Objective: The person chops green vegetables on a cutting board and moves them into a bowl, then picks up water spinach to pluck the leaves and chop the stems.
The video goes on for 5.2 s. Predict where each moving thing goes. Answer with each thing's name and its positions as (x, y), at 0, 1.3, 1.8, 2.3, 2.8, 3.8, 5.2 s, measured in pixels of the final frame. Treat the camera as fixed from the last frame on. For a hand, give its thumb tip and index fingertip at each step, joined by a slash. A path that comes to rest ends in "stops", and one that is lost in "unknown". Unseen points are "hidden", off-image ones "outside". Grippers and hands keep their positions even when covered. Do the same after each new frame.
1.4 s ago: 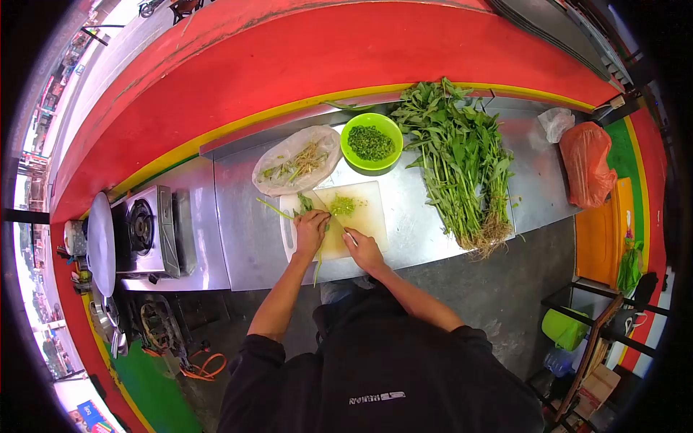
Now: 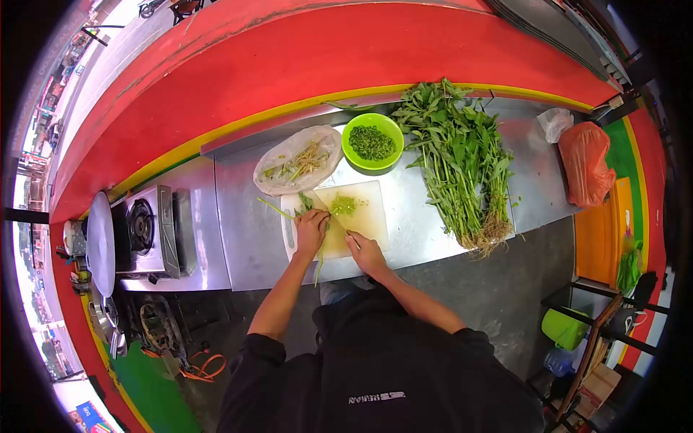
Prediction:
kitchen knife: (338, 222) (339, 225) (355, 222) (352, 229) stops
right hand: (346, 236)/(347, 230) (351, 238)/(351, 232) (365, 241)/(361, 241) (362, 247)/(363, 242) (371, 247)/(371, 241) (369, 245)/(370, 240) (363, 245)/(364, 239)

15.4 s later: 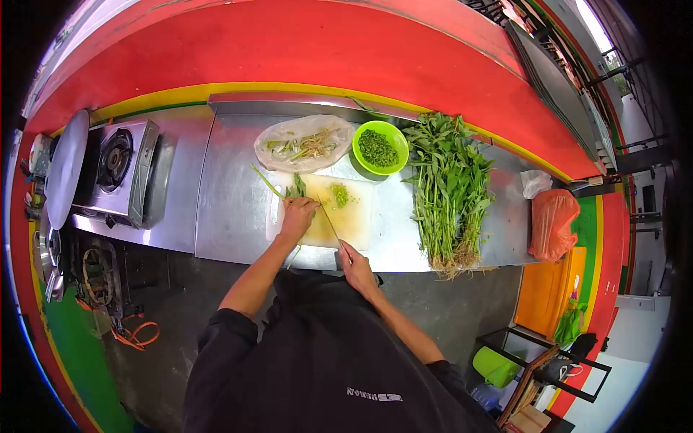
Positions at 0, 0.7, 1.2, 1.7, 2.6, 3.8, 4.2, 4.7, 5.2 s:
kitchen knife: (331, 226) (330, 228) (330, 223) (332, 227) (359, 218) (363, 228) (360, 228) (359, 237) (363, 238)
left hand: (314, 206)/(319, 203) (315, 206)/(318, 204) (313, 208)/(317, 204) (317, 207)/(319, 202) (347, 216)/(338, 189) (338, 226)/(360, 207) (334, 220)/(353, 199) (336, 236)/(357, 222) (343, 236)/(366, 223)
right hand: (341, 247)/(342, 238) (341, 248)/(342, 239) (338, 242)/(339, 234) (345, 249)/(344, 241) (365, 243)/(361, 234) (372, 244)/(367, 245) (370, 244)/(366, 247) (362, 257)/(363, 242) (365, 257)/(367, 243)

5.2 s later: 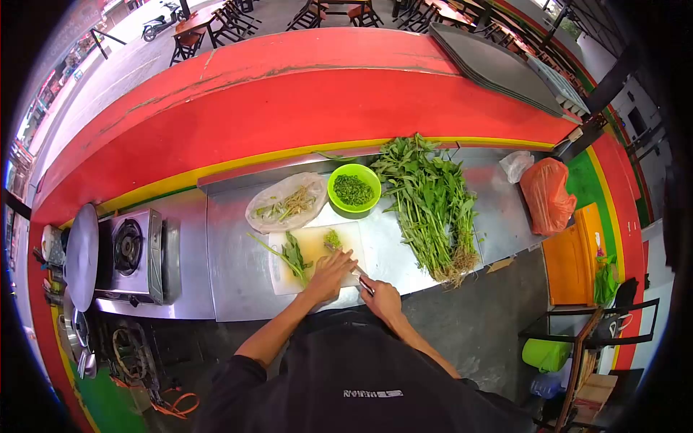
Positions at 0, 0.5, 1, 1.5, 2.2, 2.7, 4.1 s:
kitchen knife: (356, 272) (353, 270) (357, 270) (362, 263) (362, 258) (378, 258) (348, 280)
left hand: (339, 275)/(356, 258) (326, 261)/(340, 243) (328, 265)/(343, 247) (324, 257)/(324, 245) (266, 239)/(261, 244) (300, 292)/(310, 287) (303, 275)/(301, 273)
right hand: (363, 288)/(362, 275) (364, 291)/(364, 278) (368, 293)/(370, 279) (375, 288)/(377, 278) (367, 280)/(369, 272) (380, 282)/(383, 275) (364, 302)/(365, 291)

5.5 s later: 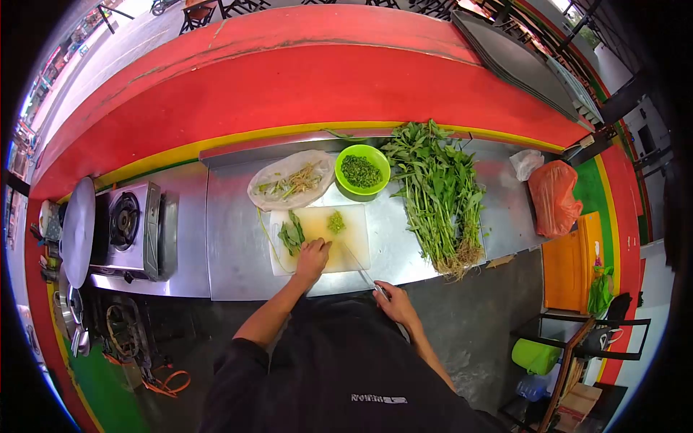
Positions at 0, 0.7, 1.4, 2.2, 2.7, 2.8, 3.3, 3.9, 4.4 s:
kitchen knife: (361, 267) (353, 267) (349, 261) (349, 261) (350, 265) (349, 265) (349, 264) (348, 263) (344, 258)
right hand: (375, 290)/(377, 280) (365, 284)/(367, 276) (359, 277)/(359, 270) (361, 280)/(362, 273) (362, 282)/(362, 275) (362, 282)/(363, 276) (361, 279)/(363, 273) (361, 278)/(361, 273) (355, 275)/(355, 269)

